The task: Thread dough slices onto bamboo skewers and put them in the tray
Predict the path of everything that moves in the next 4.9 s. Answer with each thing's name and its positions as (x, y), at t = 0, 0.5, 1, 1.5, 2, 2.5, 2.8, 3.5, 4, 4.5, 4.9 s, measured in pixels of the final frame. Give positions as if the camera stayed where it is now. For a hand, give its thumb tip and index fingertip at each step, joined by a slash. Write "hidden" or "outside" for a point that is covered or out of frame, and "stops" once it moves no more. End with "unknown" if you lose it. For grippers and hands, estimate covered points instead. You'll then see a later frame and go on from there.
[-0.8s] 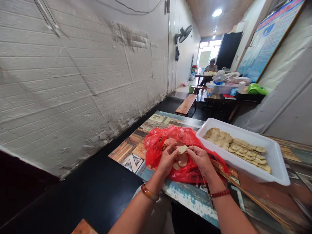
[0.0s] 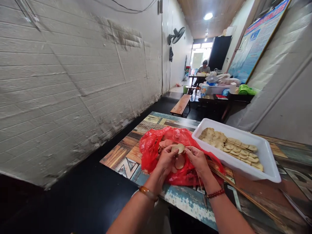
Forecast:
bamboo skewer: (200, 183) (200, 184) (184, 160) (183, 160) (182, 160) (183, 160) (183, 160) (184, 160) (184, 160) (185, 160) (187, 162)
oval dough slice: (178, 148) (176, 150) (180, 153) (179, 151) (179, 152) (180, 152) (180, 153) (180, 153) (180, 153) (181, 155) (183, 155)
left hand: (180, 150)/(179, 148) (178, 153)/(176, 150) (181, 154)/(178, 150) (180, 153)/(177, 150) (180, 154)/(177, 150) (181, 156)/(178, 150) (180, 156)/(178, 151) (180, 157)/(180, 152) (180, 157)/(178, 149) (183, 159)/(179, 149) (185, 159)/(179, 149)
right hand: (186, 149)/(183, 149) (184, 154)/(182, 157) (185, 165)/(181, 161) (186, 164)/(182, 159) (186, 165)/(182, 160) (186, 165)/(182, 161) (186, 164)/(182, 162) (186, 163)/(183, 166) (186, 163)/(184, 167) stops

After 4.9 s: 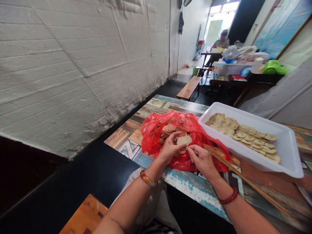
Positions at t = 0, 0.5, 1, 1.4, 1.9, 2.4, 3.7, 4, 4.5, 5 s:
bamboo skewer: (188, 148) (187, 149) (186, 147) (185, 148) (186, 149) (207, 183) (185, 147) stops
left hand: (187, 145)/(181, 134) (184, 143)/(180, 135) (182, 140)/(178, 134) (181, 140)/(178, 135) (183, 142)/(180, 136) (181, 139)/(181, 136) (181, 139)/(181, 141) (181, 140)/(181, 142) (181, 140)/(182, 141) (182, 140)/(181, 144)
right hand: (188, 149)/(186, 153) (187, 149)/(184, 149) (187, 150)/(184, 146) (186, 150)/(184, 149) (186, 149)/(185, 151) (187, 148)/(186, 151) (187, 149)/(184, 147) (187, 149)/(184, 147) (186, 149)/(184, 149) (186, 150)/(184, 150)

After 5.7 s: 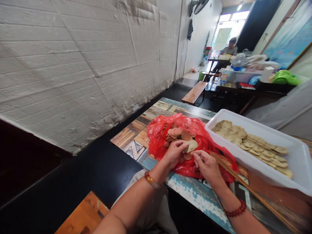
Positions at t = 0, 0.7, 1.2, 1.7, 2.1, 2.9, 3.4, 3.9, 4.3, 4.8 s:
bamboo skewer: (194, 153) (213, 192) (216, 197) (190, 151) (190, 152) (193, 154) (190, 153) (192, 154) (192, 155) (205, 148)
oval dough slice: (191, 146) (192, 146) (193, 146) (186, 140) (187, 141) (192, 147) (188, 145) (189, 146) (189, 147) (202, 140)
left hand: (189, 145)/(190, 146) (191, 146)/(190, 149) (189, 144)/(192, 147) (184, 140)/(186, 141) (185, 140)/(186, 144) (191, 146)/(190, 151) (188, 144)/(188, 145) (191, 147)/(188, 147) (191, 147)/(189, 146) (187, 153)/(185, 154)
right hand: (193, 154)/(191, 157) (194, 154)/(192, 159) (195, 152)/(192, 156) (192, 156)/(189, 157) (192, 156)/(190, 160) (193, 154)/(191, 159) (191, 155)/(190, 160) (193, 155)/(190, 159) (193, 154)/(191, 158) (206, 147)/(203, 151)

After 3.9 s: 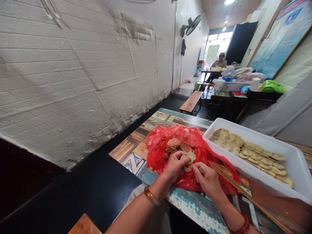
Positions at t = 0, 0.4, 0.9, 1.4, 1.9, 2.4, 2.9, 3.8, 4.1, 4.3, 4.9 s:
bamboo skewer: (193, 165) (193, 166) (205, 158) (204, 159) (203, 159) (207, 158) (204, 158) (221, 190) (222, 191) (222, 193) (203, 157)
oval dough slice: (189, 157) (189, 158) (202, 150) (201, 150) (200, 150) (204, 148) (202, 151) (204, 147) (204, 146) (204, 147) (200, 149)
rounded dough slice: (188, 168) (188, 168) (189, 164) (190, 162) (188, 153) (189, 142) (188, 140) (193, 154) (188, 154) (185, 154) (185, 154)
left hand: (191, 158)/(189, 158) (191, 158)/(189, 157) (187, 164)/(186, 166) (188, 166)/(187, 166) (189, 156)/(184, 152) (191, 140)/(187, 139) (191, 141)/(186, 139) (194, 151)/(198, 153) (196, 157)/(203, 155) (194, 142)/(198, 142) (200, 148)/(197, 154)
right hand: (194, 166)/(191, 171) (194, 166)/(192, 170) (206, 158)/(203, 162) unknown

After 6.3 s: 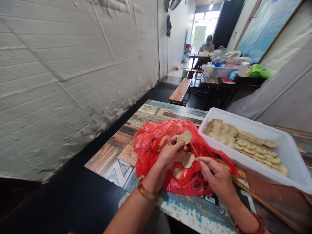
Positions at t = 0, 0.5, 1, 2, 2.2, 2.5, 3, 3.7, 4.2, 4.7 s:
oval dough slice: (184, 138) (184, 139) (183, 139) (184, 140) (184, 140) (185, 141) (185, 143) (189, 145) (188, 144) (185, 142)
right hand: (200, 162)/(195, 162) (199, 164)/(194, 160) (198, 164)/(193, 160) (199, 164)/(193, 160) (199, 164)/(192, 160) (199, 164)/(193, 160) (198, 165)/(192, 161) (198, 162)/(192, 159) (198, 163)/(191, 155) (198, 164)/(191, 155)

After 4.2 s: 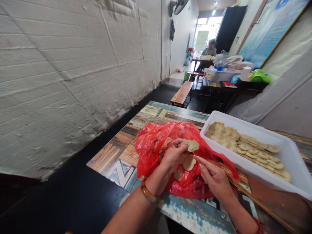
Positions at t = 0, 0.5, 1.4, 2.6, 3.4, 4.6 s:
left hand: (190, 145)/(190, 144) (188, 143)/(186, 142) (188, 144)/(187, 145) (191, 145)/(189, 145) (193, 144)/(192, 142) (195, 146)/(196, 150)
right hand: (200, 165)/(193, 157) (201, 166)/(193, 157) (200, 166)/(194, 157) (199, 165)/(194, 160) (200, 163)/(196, 165) (197, 164)/(194, 168)

